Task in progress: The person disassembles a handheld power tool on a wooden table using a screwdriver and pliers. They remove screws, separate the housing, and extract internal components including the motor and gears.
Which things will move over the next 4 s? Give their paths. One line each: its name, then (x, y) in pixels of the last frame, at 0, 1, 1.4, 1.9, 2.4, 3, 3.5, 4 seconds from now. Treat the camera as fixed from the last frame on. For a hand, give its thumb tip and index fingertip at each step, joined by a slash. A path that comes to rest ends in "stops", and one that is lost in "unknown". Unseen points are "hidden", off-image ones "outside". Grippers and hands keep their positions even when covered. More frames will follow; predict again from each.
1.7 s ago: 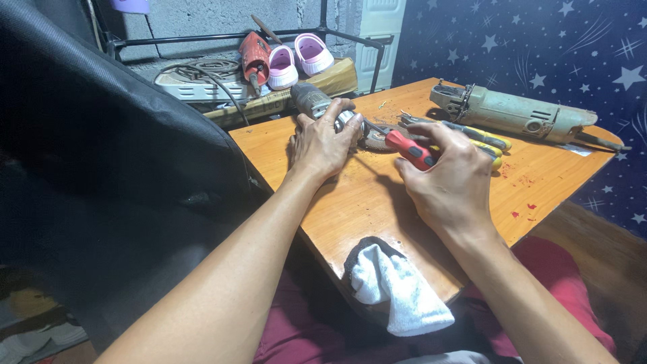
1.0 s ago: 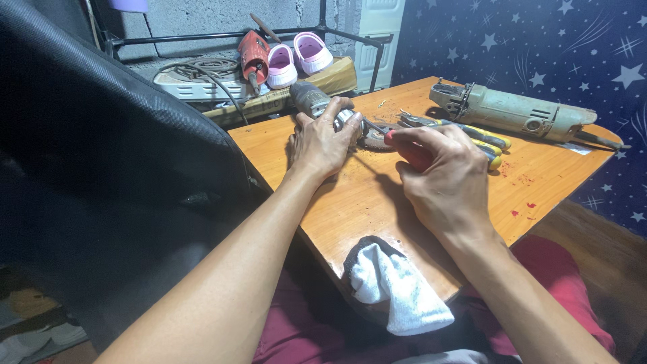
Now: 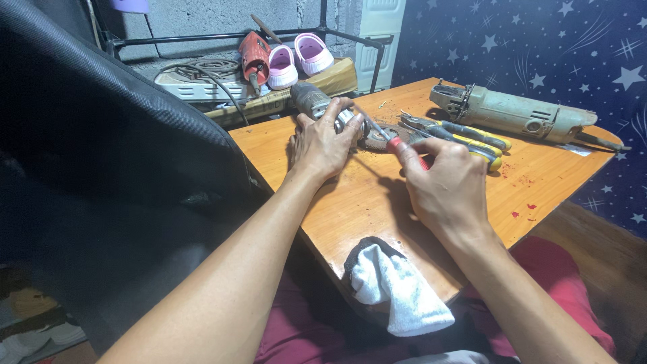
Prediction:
dark grey grinder motor housing: (308, 97) (308, 95) (309, 98) (309, 95) (310, 97) (315, 96) (323, 96) (325, 96)
silver gear head with armature: (345, 120) (336, 118) (331, 121) (330, 120) (329, 122) (327, 122) stops
red-handled screwdriver: (396, 146) (369, 157) (368, 167) (368, 167) (368, 167) (368, 167) (364, 164) (414, 117)
left hand: (361, 119)/(346, 101) (350, 120)/(335, 95) (350, 122)/(328, 102) (348, 121)/(327, 101) (349, 126)/(328, 106) (344, 118)/(327, 100) (328, 110)/(306, 105) (331, 114)/(305, 105)
right hand: (393, 142)/(404, 146) (373, 153)/(387, 147) (353, 107)/(360, 116) (349, 114)/(352, 116) (360, 114)/(367, 120) (409, 150)/(414, 143) (343, 182)/(350, 161) (404, 118)/(418, 117)

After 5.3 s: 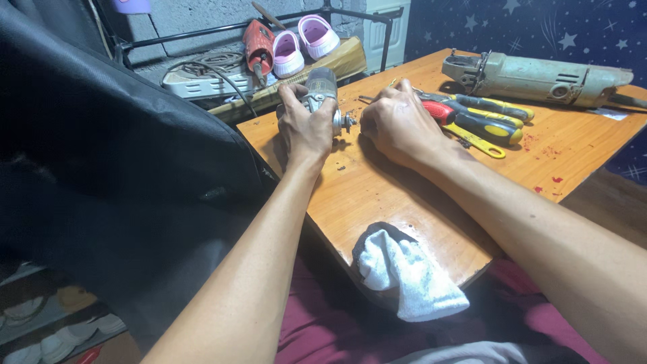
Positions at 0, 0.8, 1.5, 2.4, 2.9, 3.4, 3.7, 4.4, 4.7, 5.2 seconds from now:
dark grey grinder motor housing: (321, 81) (322, 82) (320, 83) (338, 86) (351, 90) stops
silver gear head with armature: (323, 110) (323, 112) (322, 112) (320, 112) (314, 114) stops
black and yellow flathead screwdriver: (482, 126) (475, 121) (469, 117) (402, 121) (383, 138) (382, 139) (381, 138) (379, 136) (379, 134) (375, 130)
left hand: (330, 101)/(304, 92) (330, 101)/(303, 92) (328, 102)/(301, 93) (324, 106)/(287, 91) (306, 104)/(286, 95) (298, 98)/(289, 93) (297, 99)/(289, 94) (316, 112)/(293, 94) stops
right hand: (370, 135)/(367, 129) (447, 120)/(443, 118) (465, 125)/(489, 114) (401, 125)/(398, 113) (376, 136)/(378, 134) (377, 139)/(372, 131) (374, 137)/(370, 129) (372, 140)/(371, 138) (371, 150)/(374, 140) (370, 137)/(368, 132)

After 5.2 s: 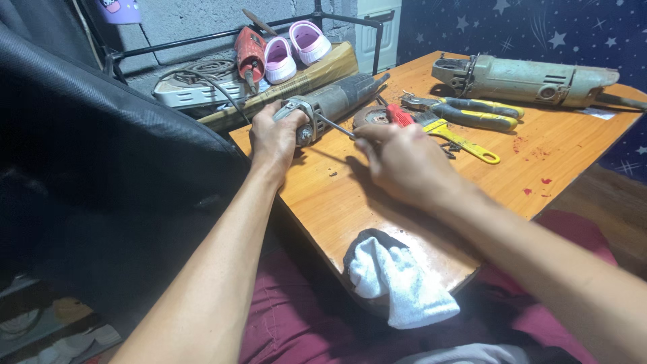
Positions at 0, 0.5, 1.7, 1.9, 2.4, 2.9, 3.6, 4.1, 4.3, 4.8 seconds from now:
silver gear head with armature: (300, 121) (301, 122) (303, 124) (301, 124) (300, 126) (300, 124) (299, 125) (301, 125) (304, 128) (326, 126)
black and yellow flathead screwdriver: (359, 140) (361, 138) (369, 141) (367, 141) (376, 128) (436, 101) (449, 125) (468, 138) stops
left hand: (303, 119)/(282, 102) (304, 119)/(284, 103) (304, 118)/(286, 104) (301, 116)/(288, 104) (297, 118)/(283, 105) (297, 118)/(291, 103) (296, 119)/(292, 103) (296, 118)/(295, 104) (298, 117)/(301, 111) (328, 123)/(312, 124)
right hand: (360, 143)/(359, 138) (362, 135)/(361, 129) (367, 133)/(365, 140) (367, 136)/(365, 144) (379, 127)/(376, 130) (428, 114)/(447, 101) (448, 125)/(458, 121) (340, 111)/(349, 96) (327, 119)/(343, 102) (354, 107)/(354, 113)

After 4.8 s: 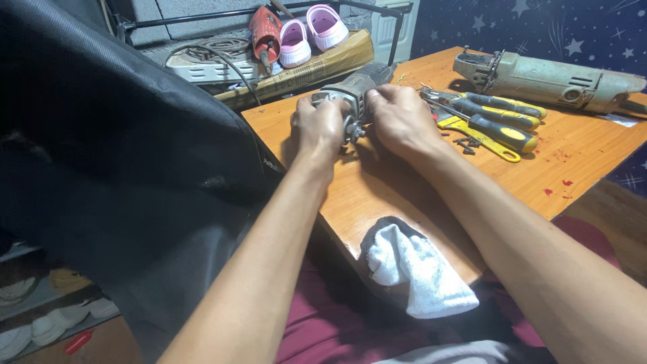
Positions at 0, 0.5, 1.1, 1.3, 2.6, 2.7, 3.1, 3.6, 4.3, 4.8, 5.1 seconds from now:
dark grey grinder motor housing: (363, 83) (361, 80) (357, 81) (355, 81) (349, 83) (349, 84) (348, 85) (348, 88) (339, 87) stops
silver gear head with armature: (342, 111) (354, 114) (355, 118) (353, 122) (362, 128) (364, 131) (370, 137) (371, 142) (366, 136) (358, 145) (349, 151)
left hand: (345, 108)/(327, 108) (321, 92)/(334, 116) (321, 106)/(329, 112) (321, 107)/(330, 114) (337, 110)/(348, 86) (337, 108)/(347, 84) (336, 102)/(342, 80) (333, 102)/(335, 80) (314, 107)/(319, 104) (330, 108)/(341, 121) (316, 108)/(325, 114)
right hand: (373, 93)/(370, 100) (338, 139)/(384, 120) (337, 142)/(384, 124) (339, 148)/(386, 127) (351, 155)/(390, 130) (352, 162)/(391, 139) (357, 163)/(392, 133) (359, 162)/(393, 134) (353, 162)/(388, 118) (348, 174)/(376, 124) (341, 186)/(371, 137)

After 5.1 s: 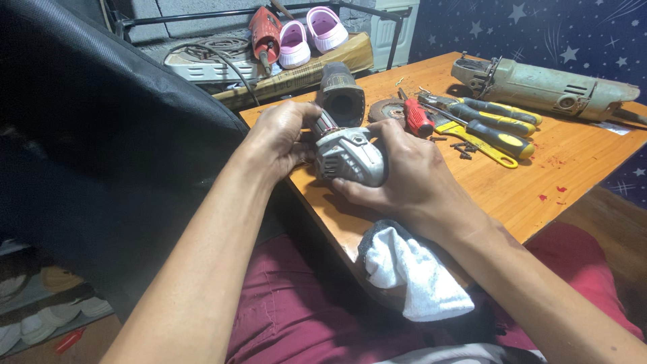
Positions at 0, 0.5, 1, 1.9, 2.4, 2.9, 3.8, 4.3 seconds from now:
silver gear head with armature: (348, 152) (344, 153) (341, 142) (348, 142) (348, 138) stops
left hand: (316, 108)/(324, 114) (319, 97)/(331, 103) (309, 74)/(328, 84) (331, 111)/(335, 97) (332, 119)/(324, 75) (332, 124)/(318, 74) (337, 117)/(318, 87) (336, 115)/(317, 91)
right hand: (340, 187)/(370, 139) (333, 192)/(363, 141) (341, 189)/(354, 145) (349, 184)/(369, 127) (350, 178)/(381, 127) (347, 187)/(386, 124) (350, 169)/(385, 124) (358, 160)/(384, 117)

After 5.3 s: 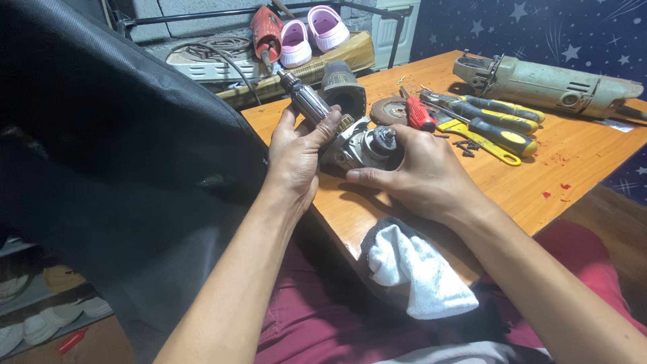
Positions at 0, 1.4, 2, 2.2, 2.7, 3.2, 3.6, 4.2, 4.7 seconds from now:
silver gear head with armature: (354, 141) (342, 145) (343, 143) (340, 136) (344, 134) (345, 134) (345, 127) (339, 128) (345, 125)
black and yellow flathead screwdriver: (493, 133) (493, 133) (493, 133) (493, 133) (493, 133) (493, 133) (493, 133) (493, 133) (475, 126)
left hand: (336, 116)/(320, 97) (313, 118)/(317, 106) (325, 115)/(314, 98) (325, 100)/(317, 89) (329, 98)/(327, 101) (334, 100)/(327, 102) (350, 138)/(307, 91) (355, 135)/(298, 94) (364, 134)/(306, 93)
right hand: (352, 181)/(373, 150) (355, 188)/(367, 135) (354, 187)/(370, 138) (353, 176)/(354, 138) (362, 160)/(362, 153) (366, 152)/(360, 159) (377, 146)/(368, 142) (438, 102)/(439, 98) (485, 137)/(491, 133)

